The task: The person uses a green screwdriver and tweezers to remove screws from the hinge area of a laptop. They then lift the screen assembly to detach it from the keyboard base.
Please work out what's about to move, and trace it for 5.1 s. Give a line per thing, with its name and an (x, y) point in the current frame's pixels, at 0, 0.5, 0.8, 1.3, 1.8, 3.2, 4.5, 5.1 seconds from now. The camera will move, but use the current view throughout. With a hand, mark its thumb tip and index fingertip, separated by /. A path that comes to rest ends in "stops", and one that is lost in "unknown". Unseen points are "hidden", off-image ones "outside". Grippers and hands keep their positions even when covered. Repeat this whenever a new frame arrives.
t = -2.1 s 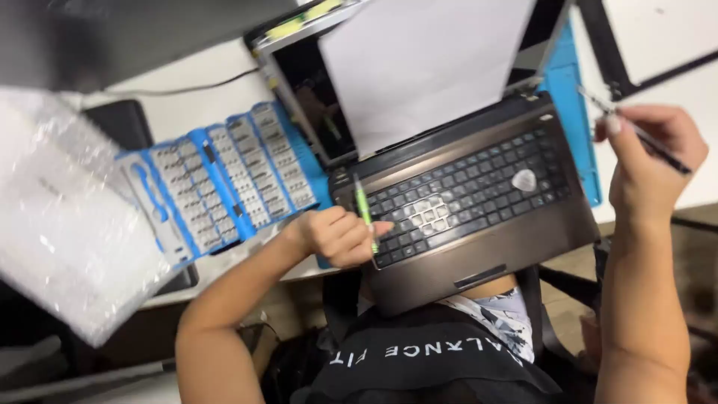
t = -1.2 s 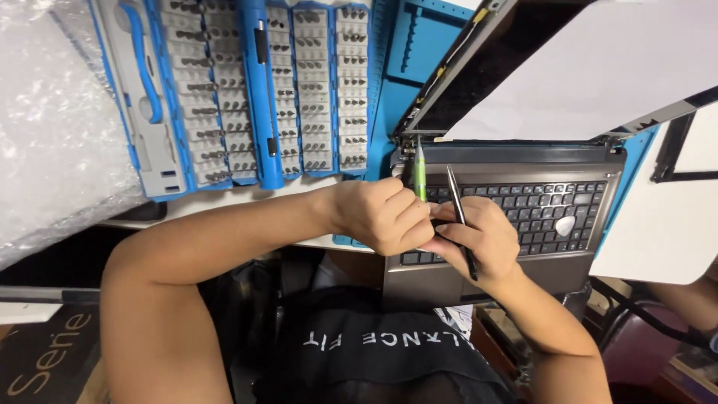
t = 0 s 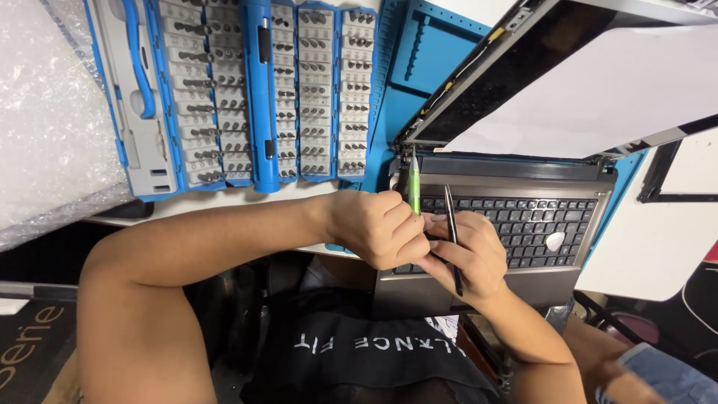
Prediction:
green screwdriver: (415, 195) (415, 195) (414, 195) (414, 195) (416, 194) (424, 195) (430, 198) (430, 200)
black tweezers: (453, 239) (453, 239) (452, 238) (452, 238) (455, 234) (472, 233) (489, 227) (483, 226)
left hand: (427, 253)/(410, 230) (427, 254)/(409, 233) (427, 254)/(408, 233) (427, 247)/(411, 231) (426, 246)/(411, 228) (435, 244)/(417, 228) (442, 235)/(446, 226) (436, 235)/(437, 226)
right hand: (416, 258)/(429, 244) (415, 258)/(427, 244) (416, 257)/(429, 243) (414, 255)/(427, 242) (416, 252)/(430, 238) (427, 249)/(452, 239) (435, 251)/(469, 233) (433, 253)/(464, 229)

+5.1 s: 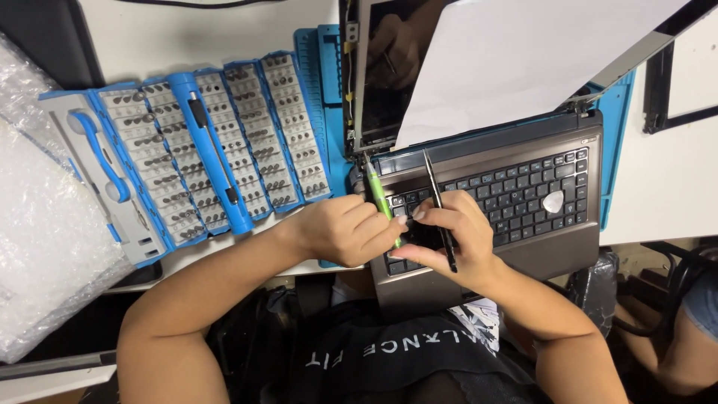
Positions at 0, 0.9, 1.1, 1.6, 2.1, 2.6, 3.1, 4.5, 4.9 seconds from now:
black tweezers: (440, 211) (447, 208) (442, 210) (441, 211) (441, 211) (447, 189) (433, 151) (431, 143) (434, 142)
left hand: (394, 231)/(396, 222) (393, 223)/(402, 218) (393, 227)/(391, 222) (402, 243)/(389, 225) (399, 235)/(399, 225) (397, 225)/(382, 231) (385, 224)/(377, 230) (390, 238)/(375, 244) (393, 227)/(373, 236)
right hand: (400, 249)/(420, 219) (405, 246)/(427, 217) (402, 248)/(423, 220) (400, 247)/(419, 220) (401, 246)/(420, 220) (430, 186)/(438, 177) (433, 136)/(430, 147) (429, 126)/(428, 139) (434, 123)/(432, 137)

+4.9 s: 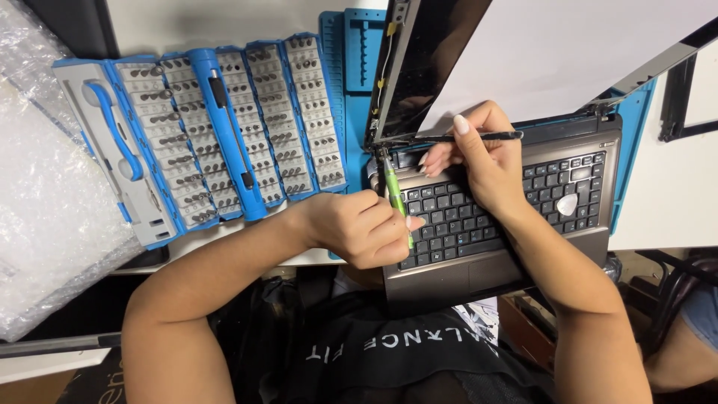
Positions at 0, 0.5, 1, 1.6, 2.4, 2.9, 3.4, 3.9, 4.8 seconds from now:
green screwdriver: (396, 199) (397, 194) (394, 192) (404, 192) (402, 210) (401, 210) (404, 210) (432, 218) (432, 223)
black tweezers: (458, 138) (457, 138) (455, 139) (452, 139) (449, 163) (437, 171) (464, 173) outside (715, 152)
left hand: (412, 223)/(392, 230) (414, 219)/(392, 227) (422, 217)/(390, 228) (403, 211)/(430, 200) (403, 241)/(418, 228) (402, 241)/(417, 227) (407, 238)/(418, 224) (448, 253)/(443, 236) (449, 259)/(444, 240)
right hand: (459, 119)/(455, 133) (459, 120)/(454, 134) (455, 123)/(451, 135) (452, 123)/(447, 134) (431, 158)/(435, 164) (417, 164)/(425, 172) (447, 164)/(453, 173) outside outside

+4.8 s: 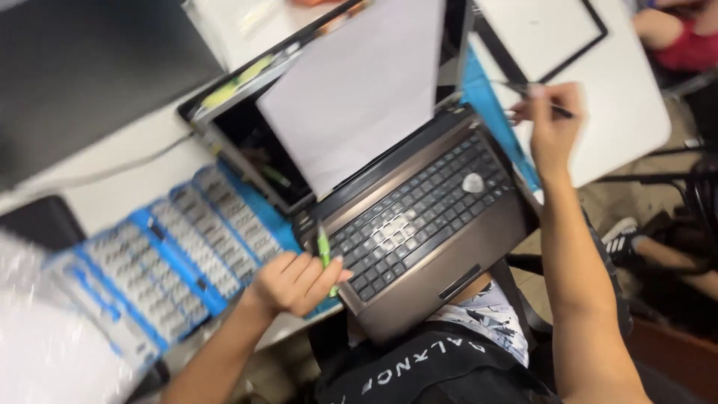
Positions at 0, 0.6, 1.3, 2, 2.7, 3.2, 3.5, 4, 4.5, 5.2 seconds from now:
green screwdriver: (325, 254) (306, 249) (308, 244) (309, 242) (308, 242) (309, 243) (309, 242) (309, 243) (308, 248) (316, 244)
black tweezers: (533, 98) (387, 238) (347, 243) (346, 241) (344, 242) (345, 242) (345, 242) (353, 241) (349, 242) (363, 243)
left hand: (353, 275)/(340, 262) (328, 271)/(320, 254) (326, 262)/(322, 250) (333, 267)/(324, 249) (330, 267)/(322, 248) (330, 271)/(322, 249) (332, 272)/(322, 250) (327, 273)/(326, 250) (313, 279)/(312, 263) (310, 262)/(309, 257)
right hand: (538, 87)/(541, 98) (383, 257)/(370, 247) (339, 276)/(346, 260) (337, 276)/(345, 259) (333, 274)/(342, 259) (334, 275)/(343, 259) (336, 275)/(343, 259) (341, 280)/(346, 254) (344, 288)/(354, 260) (363, 290)/(366, 258)

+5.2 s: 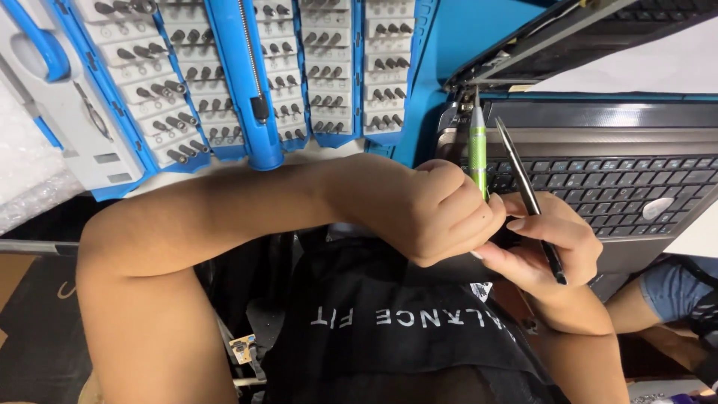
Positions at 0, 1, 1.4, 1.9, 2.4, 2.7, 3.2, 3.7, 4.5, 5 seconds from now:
green screwdriver: (478, 159) (480, 160) (479, 159) (479, 159) (484, 156) (485, 164) (496, 180) (523, 195) (506, 207) (509, 207)
black tweezers: (530, 202) (530, 202) (528, 201) (529, 202) (543, 195) (546, 196) (569, 205) (592, 216) (567, 217) (570, 219)
left hand: (490, 215)/(478, 193) (493, 217)/(482, 192) (503, 214)/(473, 193) (492, 214)/(461, 197) (501, 213)/(480, 201) (496, 247)/(470, 213) (513, 274)/(491, 239) (535, 253)/(498, 237) (508, 266)/(511, 242) (502, 256)/(513, 239)
right hand: (474, 250)/(522, 228) (475, 250)/(523, 227) (474, 246)/(522, 226) (477, 248)/(522, 227) (473, 248)/(532, 221) (475, 245)/(523, 221) (486, 253)/(547, 229) (505, 262)/(565, 240) (490, 259)/(542, 240) (493, 259)/(545, 240)

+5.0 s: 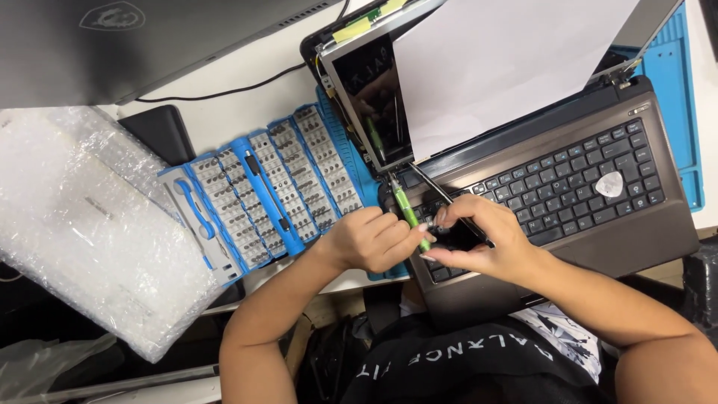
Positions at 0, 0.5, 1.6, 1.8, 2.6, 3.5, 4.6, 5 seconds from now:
black tweezers: (452, 205) (451, 203) (448, 201) (456, 183) (439, 152) (445, 148) (476, 143) outside
left hand: (420, 240)/(424, 229) (422, 234)/(417, 228) (417, 229)/(418, 224) (418, 227)/(420, 223) (415, 223)/(399, 232) (422, 229)/(399, 238) (423, 223)/(397, 241) (448, 232)/(412, 241)
right hand: (427, 248)/(444, 222) (430, 246)/(445, 221) (429, 242)/(441, 219) (461, 187)/(444, 187) (441, 138)/(432, 149) (449, 131)/(442, 146) (489, 118)/(476, 136) outside

